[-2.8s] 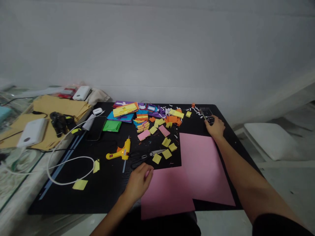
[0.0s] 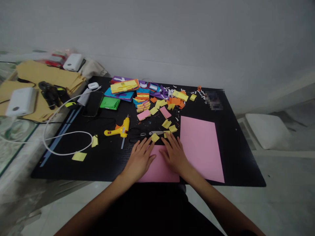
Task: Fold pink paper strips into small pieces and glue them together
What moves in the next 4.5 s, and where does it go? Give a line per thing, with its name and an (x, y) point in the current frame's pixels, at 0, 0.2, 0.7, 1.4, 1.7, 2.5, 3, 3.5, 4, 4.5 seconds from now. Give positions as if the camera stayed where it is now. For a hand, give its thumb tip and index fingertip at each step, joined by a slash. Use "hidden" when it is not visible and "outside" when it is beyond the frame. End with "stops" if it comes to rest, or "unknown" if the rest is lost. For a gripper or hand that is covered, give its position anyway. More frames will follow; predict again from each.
pink paper sheet: (157, 164) (159, 157) (156, 155) stops
left hand: (155, 155)/(156, 144) (156, 149)/(156, 137) (156, 158)/(156, 144) (155, 159)/(154, 142) (150, 159)/(148, 140) (149, 159)/(146, 141) (150, 159)/(147, 140) (150, 159)/(147, 141) (151, 159)/(147, 140) (148, 153)/(150, 146)
right hand: (160, 149)/(160, 138) (161, 143)/(161, 133) (158, 155)/(155, 141) (168, 151)/(167, 140) (170, 151)/(168, 140) (154, 148)/(150, 141) (173, 146)/(169, 141) (153, 138)/(154, 142) (177, 138)/(179, 145) (177, 136)/(174, 137)

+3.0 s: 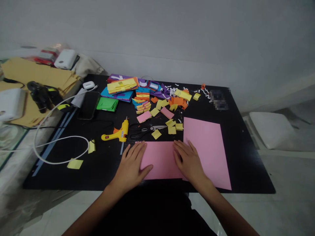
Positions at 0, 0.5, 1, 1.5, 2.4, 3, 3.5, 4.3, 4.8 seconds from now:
pink paper sheet: (156, 160) (157, 161) (157, 160) (157, 162) (156, 162) (154, 169) (154, 169) (153, 167) (144, 165)
left hand: (152, 165)/(148, 144) (152, 165)/(148, 144) (152, 165)/(149, 144) (150, 159)/(152, 151) (166, 149)/(154, 158) (165, 158)/(159, 170) (155, 151)/(140, 158) (149, 162)/(153, 152) (140, 163)/(142, 151)
right hand: (176, 150)/(171, 144) (154, 141)/(155, 146) (180, 141)/(182, 148) (181, 141)/(177, 141) (159, 141)/(165, 152) (156, 149)/(159, 153) (157, 151)/(162, 151) (163, 155)/(159, 147) (174, 153)/(169, 146)

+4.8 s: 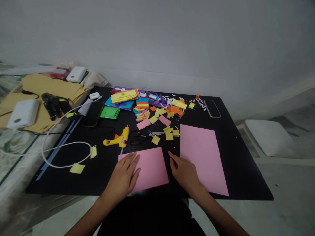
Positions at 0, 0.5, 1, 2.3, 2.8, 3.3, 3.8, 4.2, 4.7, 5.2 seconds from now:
pink paper sheet: (143, 170) (154, 174) (153, 174) (151, 175) (151, 175) (154, 181) (161, 147) (161, 153) (161, 152) (161, 162)
left hand: (139, 168)/(142, 156) (149, 171)/(151, 158) (141, 169)/(143, 158) (139, 168)/(140, 161) (140, 164)/(143, 163) (129, 180)/(142, 157) (145, 143)/(146, 152) (146, 147)/(140, 139) (145, 154)/(143, 146) (145, 157)/(149, 157)
right hand: (173, 159)/(168, 153) (153, 155)/(155, 159) (167, 153)/(170, 161) (167, 194)/(155, 176) (162, 191)/(157, 175) (167, 162)/(165, 164) (207, 130)/(181, 133) (177, 149)/(179, 147) (179, 157)/(181, 147) (179, 157)/(179, 156)

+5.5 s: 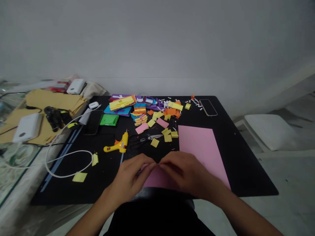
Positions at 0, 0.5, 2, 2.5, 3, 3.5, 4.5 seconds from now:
left hand: (152, 164)/(155, 166) (144, 156)/(144, 153) (154, 167)/(151, 154) (154, 167)/(152, 154) (162, 158)/(161, 162) (154, 157)/(152, 162) (135, 158)/(134, 165)
right hand: (163, 165)/(159, 167) (175, 154)/(173, 153) (164, 151)/(164, 154) (178, 150)/(177, 155) (166, 158)/(165, 161) (166, 161)/(166, 159) (169, 177)/(165, 171)

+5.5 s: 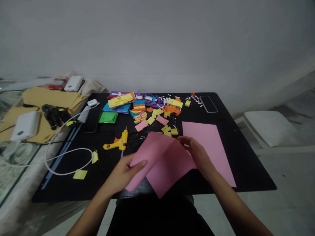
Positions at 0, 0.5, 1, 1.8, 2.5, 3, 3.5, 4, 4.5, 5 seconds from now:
pink paper sheet: (161, 161) (174, 164) (167, 166) (157, 170) (158, 174) (160, 173) (160, 174) (161, 174) (160, 174) (159, 169)
left hand: (147, 161)/(147, 165) (156, 156)/(154, 151) (150, 152)/(155, 156) (141, 154)/(132, 140) (139, 155)/(133, 143) (155, 161)/(157, 148) (157, 162)/(157, 148) (157, 162)/(157, 148) (154, 163)/(154, 148) (155, 159)/(155, 150)

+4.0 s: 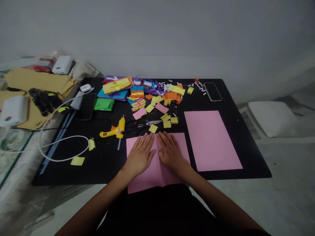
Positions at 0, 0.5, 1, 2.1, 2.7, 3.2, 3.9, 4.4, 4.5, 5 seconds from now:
pink paper sheet: (158, 161) (157, 162) (157, 157) (139, 161) (143, 163) (139, 170) (148, 129) (151, 119) (148, 121) (145, 120)
left hand: (155, 150)/(155, 136) (152, 151)/(152, 137) (153, 148)/(153, 138) (153, 167)/(148, 147) (133, 164)/(143, 150) unknown
right hand: (162, 149)/(156, 134) (162, 148)/(156, 133) (164, 153)/(159, 141) (169, 151)/(164, 143) (158, 149)/(156, 145) (164, 148)/(162, 152) (177, 93)/(168, 93) (160, 100)/(168, 91) (159, 102)/(167, 92) (161, 99)/(164, 98)

